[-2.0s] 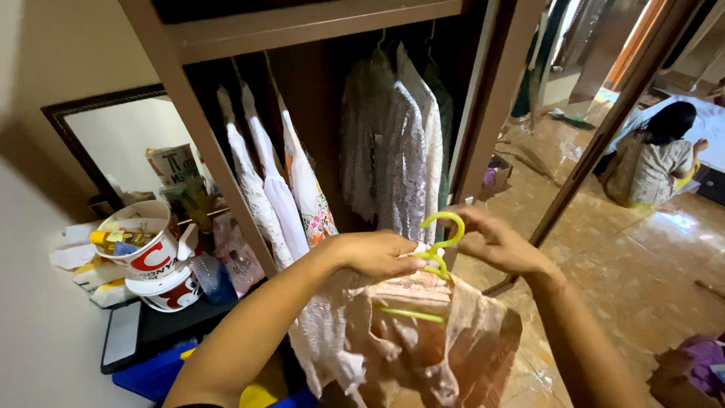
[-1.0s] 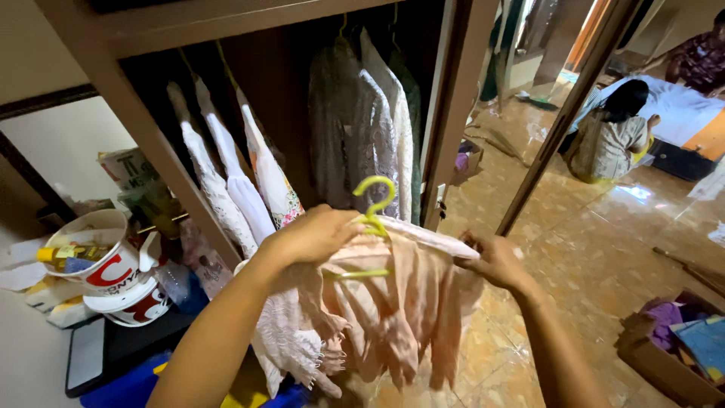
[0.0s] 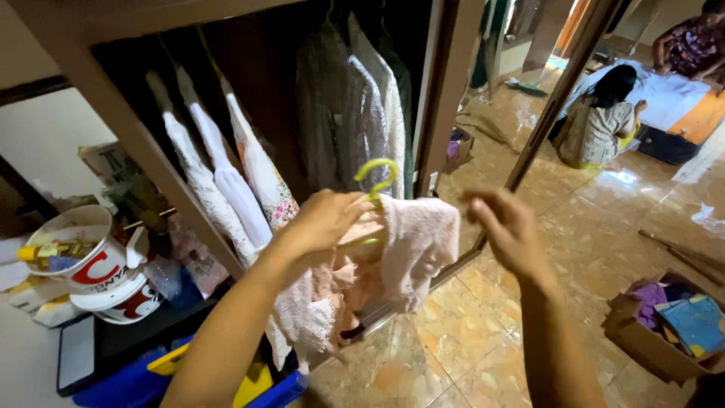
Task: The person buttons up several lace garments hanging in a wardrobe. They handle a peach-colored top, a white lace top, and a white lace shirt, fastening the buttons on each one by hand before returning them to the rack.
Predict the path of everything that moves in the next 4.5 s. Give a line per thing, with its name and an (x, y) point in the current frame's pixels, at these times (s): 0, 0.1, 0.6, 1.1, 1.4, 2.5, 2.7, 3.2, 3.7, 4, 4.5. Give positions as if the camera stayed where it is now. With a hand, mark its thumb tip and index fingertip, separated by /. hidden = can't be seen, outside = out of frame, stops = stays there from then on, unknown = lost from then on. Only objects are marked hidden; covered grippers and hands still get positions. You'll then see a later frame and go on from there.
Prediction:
peach lace top on a lime hanger: (357, 270) (360, 273) (356, 292) (368, 286) (360, 283) (414, 258) (426, 262) (384, 289) (400, 288) (429, 265) (374, 213)
left hand: (368, 205)/(368, 202) (381, 208)/(377, 208) (344, 237)/(325, 215) (321, 194)/(319, 193) (330, 187)/(328, 183) (327, 243)/(323, 239) (330, 252)/(327, 246) (375, 225)/(375, 213) (376, 207)/(378, 201) (378, 205)/(355, 185) (334, 243)/(317, 237)
right hand: (467, 209)/(458, 196) (445, 183)/(432, 170) (416, 147)/(411, 171) (413, 179)/(410, 202) (392, 179)/(390, 199) (432, 141)/(435, 167) (454, 137)/(452, 162) (405, 179)/(408, 190) (453, 252)/(442, 246) (427, 224)/(429, 222) (344, 149)/(351, 150)

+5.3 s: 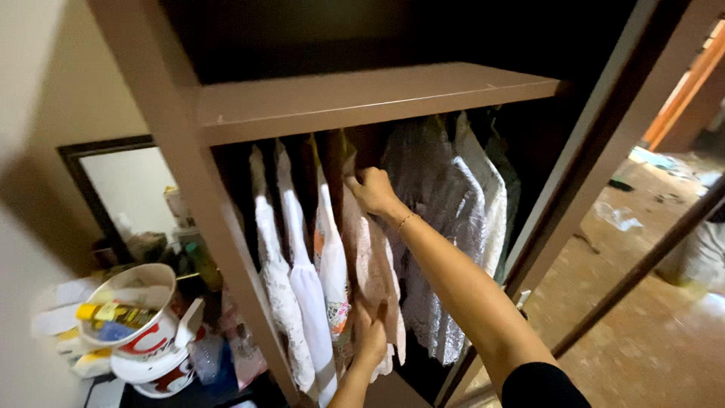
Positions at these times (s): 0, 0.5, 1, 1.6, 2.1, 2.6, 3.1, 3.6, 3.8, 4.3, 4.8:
peach lace top on a lime hanger: (369, 266) (343, 244) stops
silvery-white lace top on a lime hanger: (451, 232) (440, 240) (444, 249) (463, 279) (437, 261) (433, 239) (435, 245) (437, 251) stops
left hand: (386, 302)/(355, 288) (418, 294)/(413, 258) (389, 261)/(365, 224) (376, 250)/(344, 223) (370, 264)/(348, 234) (392, 259)/(395, 242) (399, 257)/(405, 251) (407, 282)/(408, 276) (413, 285)/(413, 279) (418, 284)/(421, 279) (422, 283)/(419, 278)
right hand: (353, 177)/(366, 183) (429, 148)/(441, 144) (457, 171)/(463, 163) (513, 161)/(524, 168) (480, 159)/(481, 150) (479, 180)/(490, 164) (412, 267)/(418, 250) (413, 287)/(414, 282) (420, 292)/(426, 291) (426, 286)/(434, 293) (429, 283)/(438, 295)

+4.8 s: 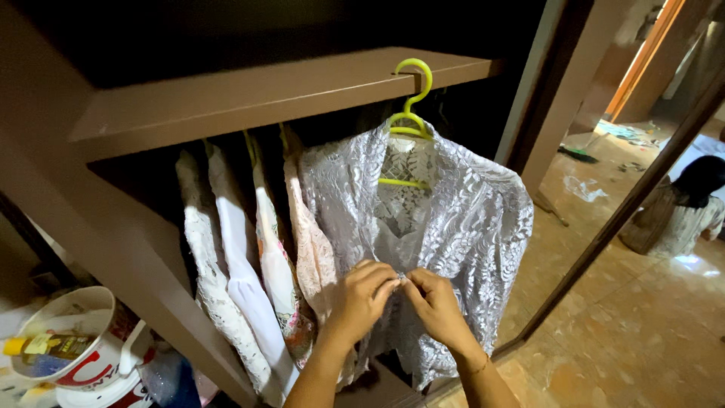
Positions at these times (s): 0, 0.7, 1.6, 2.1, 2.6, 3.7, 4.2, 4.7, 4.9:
left hand: (395, 282)/(392, 276) (367, 255)/(355, 254) (381, 249)/(365, 231) (374, 243)/(369, 245) (366, 244)/(369, 243) (370, 258)/(369, 264) (366, 254)/(371, 265) (374, 275)/(371, 270) (374, 281)/(372, 284)
right hand: (404, 280)/(415, 291) (433, 274)/(437, 271) (391, 249)/(381, 247) (397, 246)/(391, 250) (378, 243)/(380, 252) (379, 265)/(371, 265) (385, 256)/(384, 267) (386, 285)/(379, 279) (387, 283)/(379, 280)

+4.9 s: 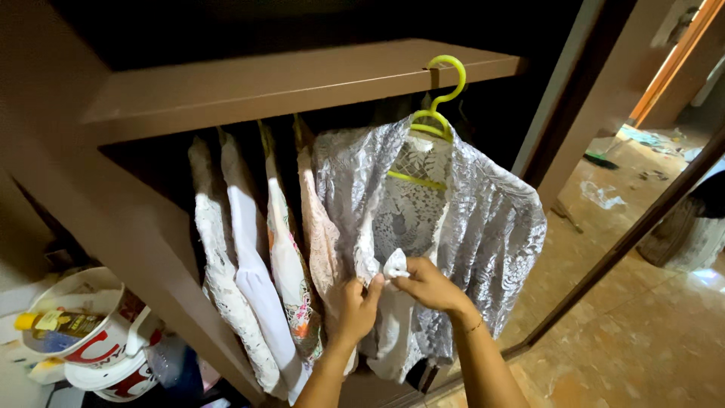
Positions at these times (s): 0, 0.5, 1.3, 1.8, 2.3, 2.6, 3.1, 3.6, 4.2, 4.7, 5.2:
left hand: (380, 279)/(378, 282) (379, 280)/(392, 287) (362, 271)/(373, 278) (377, 291)/(371, 309) (374, 289)/(380, 307) (364, 287)/(373, 304) (359, 286)/(364, 303) (379, 304)/(377, 321) (373, 295)/(381, 309) (360, 289)/(368, 289) (384, 315)/(375, 322)
right hand: (393, 281)/(385, 278) (392, 282)/(397, 295) (388, 300)/(387, 283) (381, 302)/(387, 304) (393, 299)/(395, 308) (403, 298)/(398, 296) (380, 320)/(388, 305) (382, 319)/(391, 318) (388, 310)/(389, 320) (389, 310)/(386, 294) (382, 321)/(383, 319)

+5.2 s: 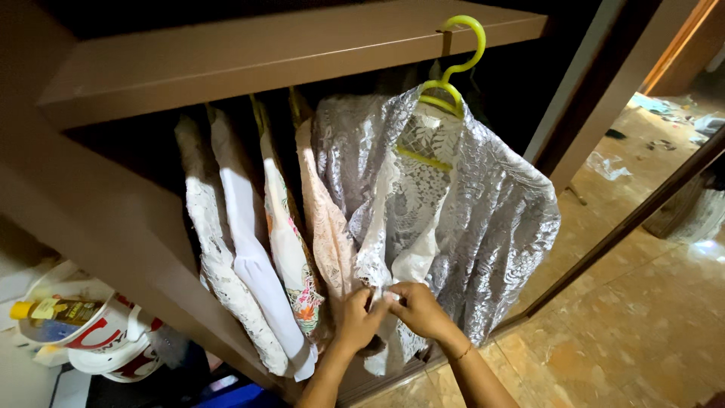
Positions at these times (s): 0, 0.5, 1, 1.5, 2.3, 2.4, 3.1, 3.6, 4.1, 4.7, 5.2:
silvery-white lace top on a lime hanger: (433, 218) (431, 218) (432, 216) (432, 215) (432, 216) (432, 216) (433, 217) (438, 214) (429, 228) (447, 242) (452, 283)
left hand: (386, 297)/(376, 303) (378, 289)/(385, 302) (358, 279)/(370, 286) (364, 290)/(368, 290) (375, 305)/(377, 326) (375, 305)/(379, 325) (371, 312)/(365, 310) (390, 326)/(379, 306) (384, 251)/(376, 228) (407, 243)/(375, 207) (398, 271)/(378, 243)
right hand: (384, 303)/(385, 300) (388, 302)/(386, 306) (406, 301)/(403, 287) (385, 317)/(391, 312) (386, 314)/(386, 325) (387, 315)/(388, 326) (401, 306)/(403, 299) (401, 293)/(402, 269) (503, 205)/(511, 190) (469, 144)/(476, 127) (453, 205)/(465, 188)

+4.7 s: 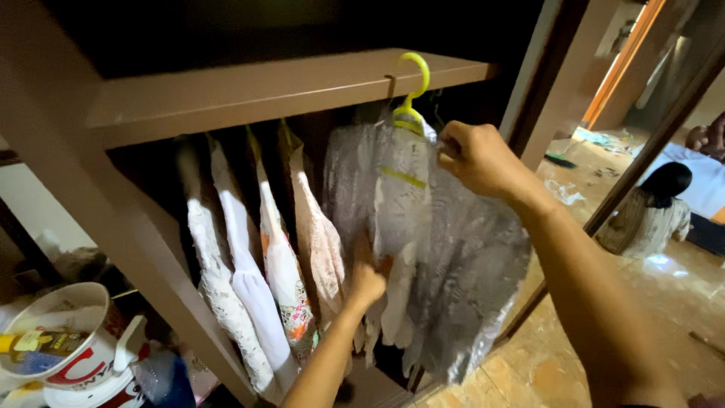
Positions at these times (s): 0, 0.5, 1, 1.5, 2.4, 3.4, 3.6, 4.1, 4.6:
silvery-white lace top on a lime hanger: (428, 244) (435, 281) (373, 254) (349, 234) (352, 213) stops
cream-white lace shirt on a black hanger: hidden (424, 158) (424, 158) (424, 158) (430, 219) (491, 273) (456, 253) (388, 249) (399, 237)
left hand: (391, 254)/(359, 223) (382, 284)/(362, 259) (356, 287)/(327, 270) (347, 288)/(327, 271) (381, 281)/(353, 251) (347, 250)/(363, 235) (326, 276)/(350, 258) (290, 260)/(277, 243) (355, 249)/(349, 237)
right hand: (440, 156)/(444, 143) (431, 212)/(439, 197) (370, 164)/(377, 153) (327, 133)/(333, 114) (417, 126)/(422, 121) (566, 165)/(549, 160) (513, 122)/(524, 123) (436, 125)/(435, 116) (441, 145)/(457, 125)

